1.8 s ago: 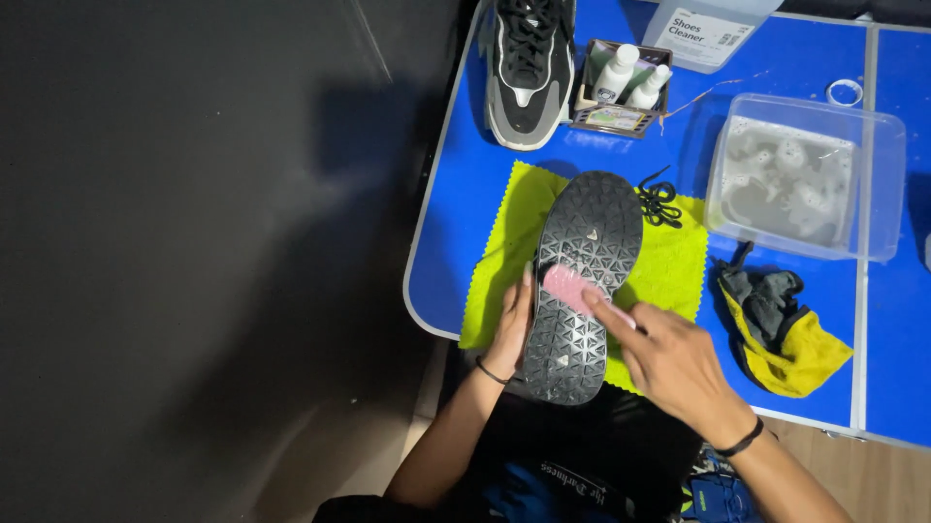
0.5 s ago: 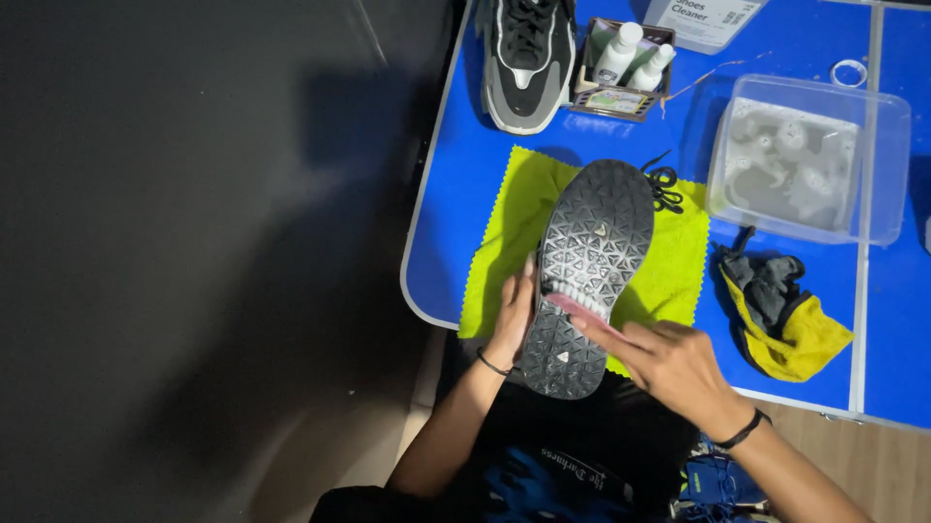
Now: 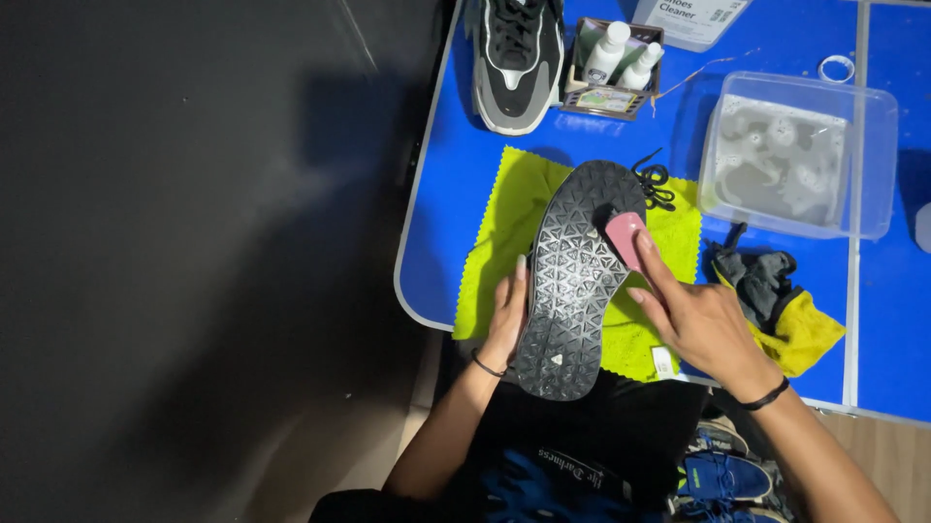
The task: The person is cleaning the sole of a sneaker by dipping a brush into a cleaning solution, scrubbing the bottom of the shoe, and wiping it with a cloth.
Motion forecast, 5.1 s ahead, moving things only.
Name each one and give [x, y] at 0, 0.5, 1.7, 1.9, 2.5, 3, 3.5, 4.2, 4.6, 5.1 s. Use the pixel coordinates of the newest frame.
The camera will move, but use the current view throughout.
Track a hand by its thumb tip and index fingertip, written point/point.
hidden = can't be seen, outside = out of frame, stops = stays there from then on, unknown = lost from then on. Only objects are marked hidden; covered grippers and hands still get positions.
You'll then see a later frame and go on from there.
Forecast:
black-soled sneaker: [577, 278] [575, 275] [568, 277] [568, 276] [573, 279] [565, 293] [567, 297] stops
pink scrub brush: [634, 254] [579, 326] [609, 310] [630, 276] [598, 290] [576, 325] [552, 351] [564, 298] [589, 277] [559, 285]
left hand: [520, 266]/[521, 270] [520, 266]/[525, 265] [486, 285]/[504, 266] [521, 268]/[530, 256] [508, 272]/[515, 260] [503, 272]/[503, 253] [541, 300]/[515, 251] [527, 261]/[525, 253] [515, 269]/[520, 242] [526, 267]/[535, 273]
right hand: [640, 295]/[630, 237] [605, 345]/[596, 321] [632, 327]/[626, 309] [650, 302]/[642, 279] [617, 314]/[606, 289] [595, 337]/[586, 310] [573, 360]/[569, 345] [582, 327]/[576, 309] [598, 307]/[602, 293] [575, 310]/[569, 294]

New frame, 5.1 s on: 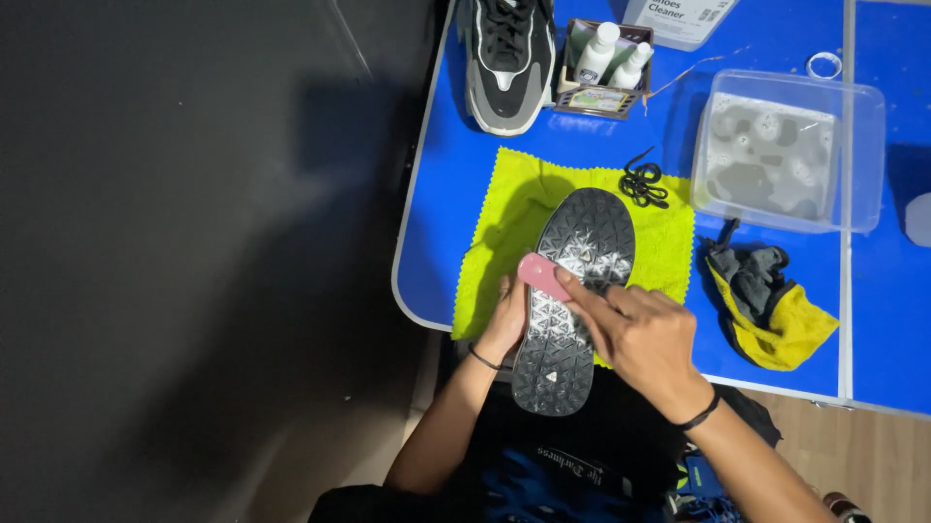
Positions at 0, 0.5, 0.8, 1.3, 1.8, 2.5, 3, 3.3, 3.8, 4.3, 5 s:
pink scrub brush: [556, 285] [600, 287] [584, 320] [603, 320] [561, 328] [574, 291] [561, 288] [537, 295] [542, 291] [576, 293] [625, 284]
left hand: [524, 268]/[533, 275] [511, 267]/[517, 245] [508, 257]/[509, 241] [507, 256]/[508, 240] [516, 272]/[505, 243] [506, 268]/[508, 244] [511, 266]/[510, 243] [514, 270]/[511, 245] [505, 266]/[507, 246] stops
right hand: [572, 310]/[567, 293] [614, 316]/[610, 286] [601, 345]/[601, 314] [623, 347]/[622, 314] [575, 354]/[575, 322] [583, 323]/[584, 288] [573, 321]/[569, 288] [551, 321]/[550, 288] [553, 317]/[550, 284] [587, 323]/[592, 288] [631, 317]/[637, 283]

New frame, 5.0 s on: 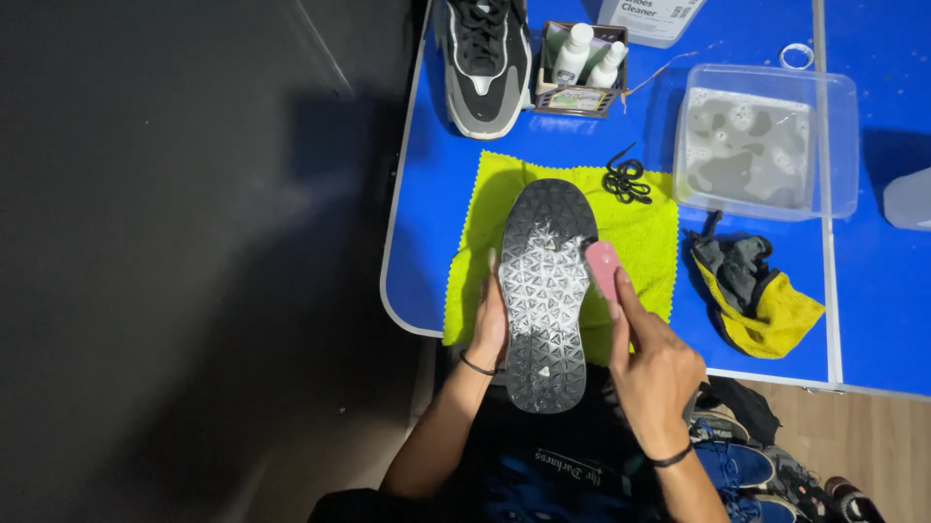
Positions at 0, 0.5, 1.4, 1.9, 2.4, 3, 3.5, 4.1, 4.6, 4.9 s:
pink scrub brush: [610, 280] [521, 325] [527, 302] [524, 321] [566, 326] [589, 307] [537, 292] [534, 290] [653, 289] [620, 292]
left hand: [491, 268]/[490, 247] [511, 283]/[485, 249] [493, 273]/[486, 250] [497, 276]/[482, 250] [485, 265]/[484, 245] [483, 258]/[485, 246] [486, 269]/[482, 248] stops
right hand: [617, 313]/[621, 279] [535, 356]/[534, 319] [544, 331]/[542, 297] [539, 355]/[536, 317] [577, 358]/[578, 325] [604, 338]/[602, 303] [551, 324]/[549, 289] [548, 319]/[546, 284] [661, 318]/[668, 286] [632, 329]/[635, 292]

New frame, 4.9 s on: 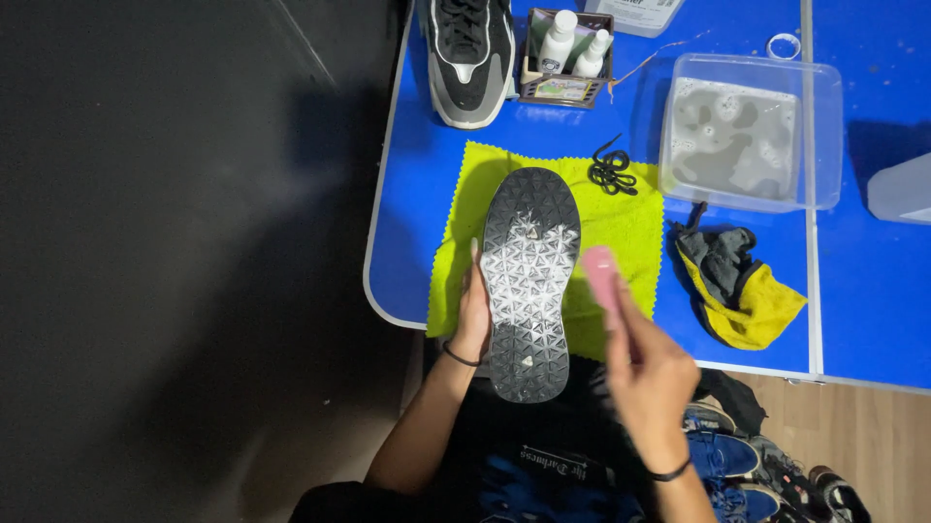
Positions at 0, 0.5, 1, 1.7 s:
pink scrub brush: [605, 285] [596, 266] [621, 263] [650, 286]
left hand: [473, 262]/[470, 239] [483, 263]/[482, 242] [479, 263]/[480, 243] [491, 243]/[490, 239]
right hand: [616, 322]/[620, 284] [602, 303]/[604, 267] [627, 298]/[631, 261] [655, 300]/[654, 303]

